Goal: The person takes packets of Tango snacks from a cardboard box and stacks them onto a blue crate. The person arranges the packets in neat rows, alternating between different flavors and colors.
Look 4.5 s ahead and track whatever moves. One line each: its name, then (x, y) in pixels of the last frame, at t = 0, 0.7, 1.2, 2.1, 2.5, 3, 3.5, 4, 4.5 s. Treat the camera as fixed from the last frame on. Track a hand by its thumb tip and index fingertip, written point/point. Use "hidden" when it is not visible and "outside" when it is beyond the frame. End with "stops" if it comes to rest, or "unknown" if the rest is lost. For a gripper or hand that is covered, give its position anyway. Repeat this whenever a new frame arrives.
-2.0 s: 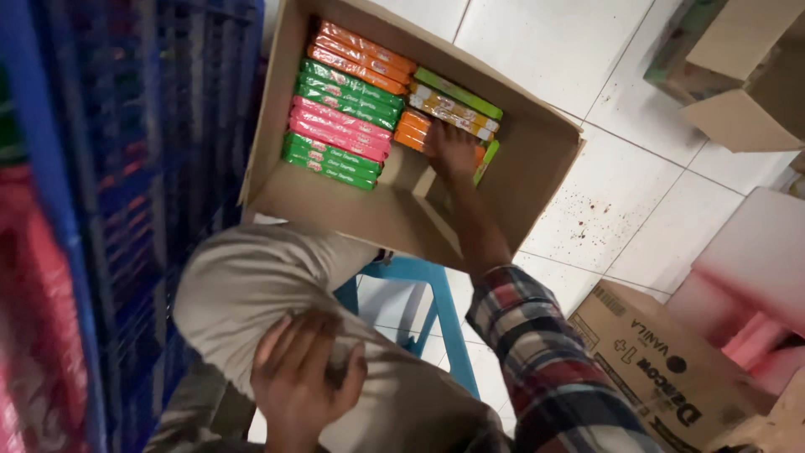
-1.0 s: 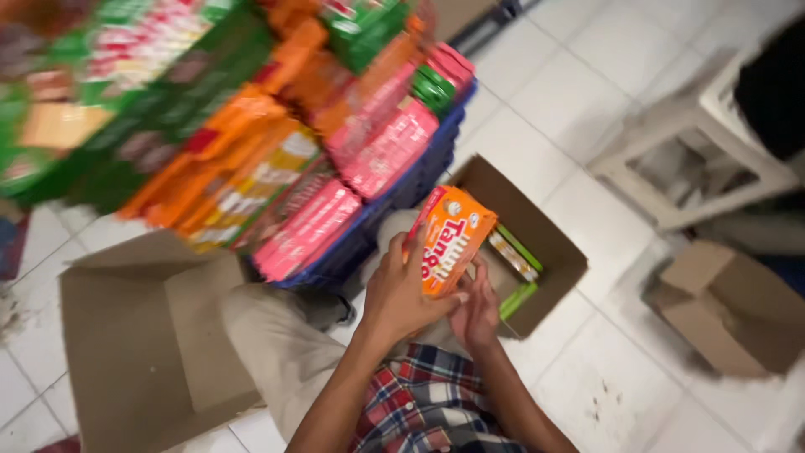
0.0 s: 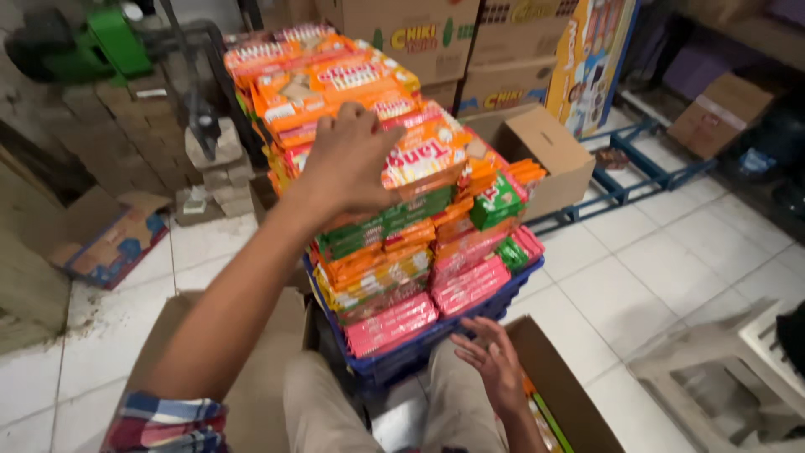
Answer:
yellow and white Tango packet: hidden hidden hidden (553, 436) (544, 434) (551, 418) (541, 370) (474, 311) (458, 206)
left hand: (401, 200)/(399, 142) (404, 211)/(400, 147) (490, 357)/(494, 338) (500, 405)/(490, 397) (508, 393)/(497, 387) (506, 392)/(499, 386) (514, 363)/(504, 337) (474, 323)/(488, 274) (446, 269)/(464, 191)
right hand: (494, 349)/(480, 326) (495, 348)/(481, 332) (526, 387)/(524, 385) outside/(560, 443) (549, 443)/(553, 429) (551, 423)/(559, 421) (558, 391)/(566, 377) (489, 333)/(482, 304) (466, 307)/(473, 297)

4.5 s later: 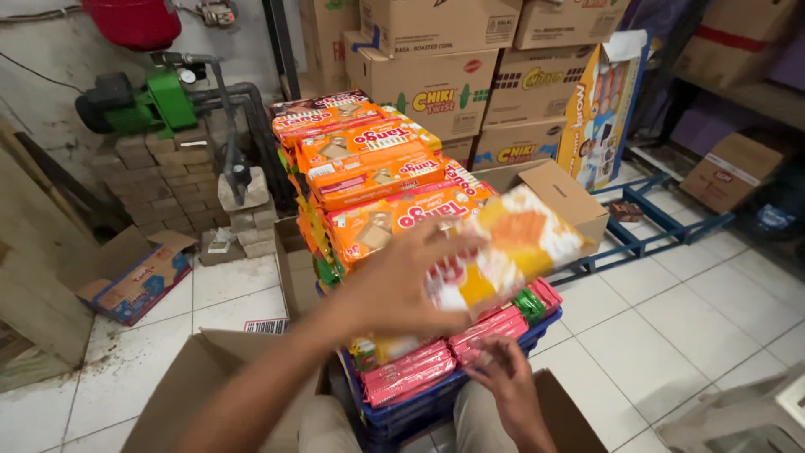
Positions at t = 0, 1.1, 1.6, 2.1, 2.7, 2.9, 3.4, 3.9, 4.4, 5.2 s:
yellow and white Tango packet: (478, 264) (410, 196) (439, 201) stops
yellow and white Tango packet: outside outside outside outside outside outside outside (586, 452) (559, 410) (422, 131)
left hand: (469, 326)/(485, 253) (425, 248)/(418, 200) (519, 411)/(518, 401) outside (532, 445)/(523, 434) (532, 442)/(519, 433) (531, 435)/(519, 428) (529, 442)/(524, 430) (542, 433)/(534, 386) (406, 179)/(399, 131)
right hand: (484, 360)/(490, 350) (483, 420)/(487, 416) outside outside outside outside outside outside (547, 445)/(563, 429) (530, 391)/(536, 368)

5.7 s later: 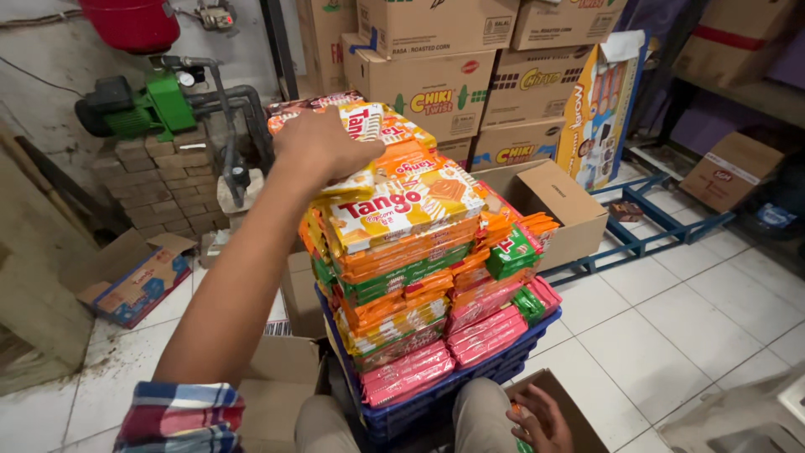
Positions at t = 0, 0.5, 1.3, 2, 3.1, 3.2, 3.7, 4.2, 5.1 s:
yellow and white Tango packet: (346, 145) (405, 186) (408, 192) (401, 197) (386, 186) stops
left hand: (383, 149)/(334, 126) (397, 211)/(407, 169) (407, 233)/(402, 181) (405, 239)/(391, 191) (462, 322)/(454, 301) (492, 395)/(490, 381) outside outside outside
right hand: (523, 410)/(530, 391) (525, 421)/(528, 398) (520, 418)/(518, 398) (504, 417)/(501, 395) (522, 432)/(522, 413) outside/(535, 438) outside outside outside

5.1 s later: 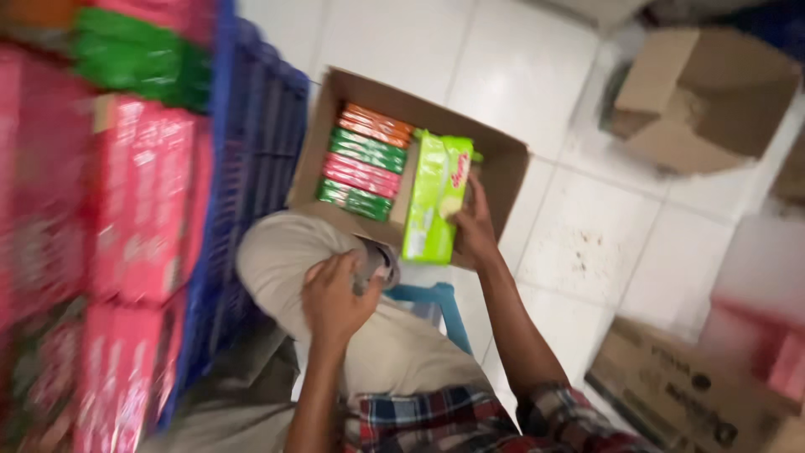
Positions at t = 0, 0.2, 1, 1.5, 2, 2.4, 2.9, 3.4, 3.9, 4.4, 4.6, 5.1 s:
lime green Tango packet: (438, 199) (395, 236) hidden hidden hidden hidden hidden hidden hidden hidden hidden hidden
lime green Tango packet: (438, 147) (438, 147) (438, 147) (438, 147) (438, 147) (438, 147) (438, 147) (438, 147) (451, 130) (438, 150) (437, 144) (370, 228)
left hand: (381, 274)/(363, 257) (366, 262)/(360, 227) unknown
right hand: (448, 221)/(468, 173) (421, 252)/(418, 196) (297, 294)/(272, 257) (302, 286)/(281, 250) (300, 283)/(278, 248) (324, 297)/(300, 267) (421, 238)/(427, 228) (442, 222)/(446, 216) (452, 142)/(449, 126) (445, 162)/(452, 149) (446, 157)/(448, 144) (403, 237)/(406, 199)

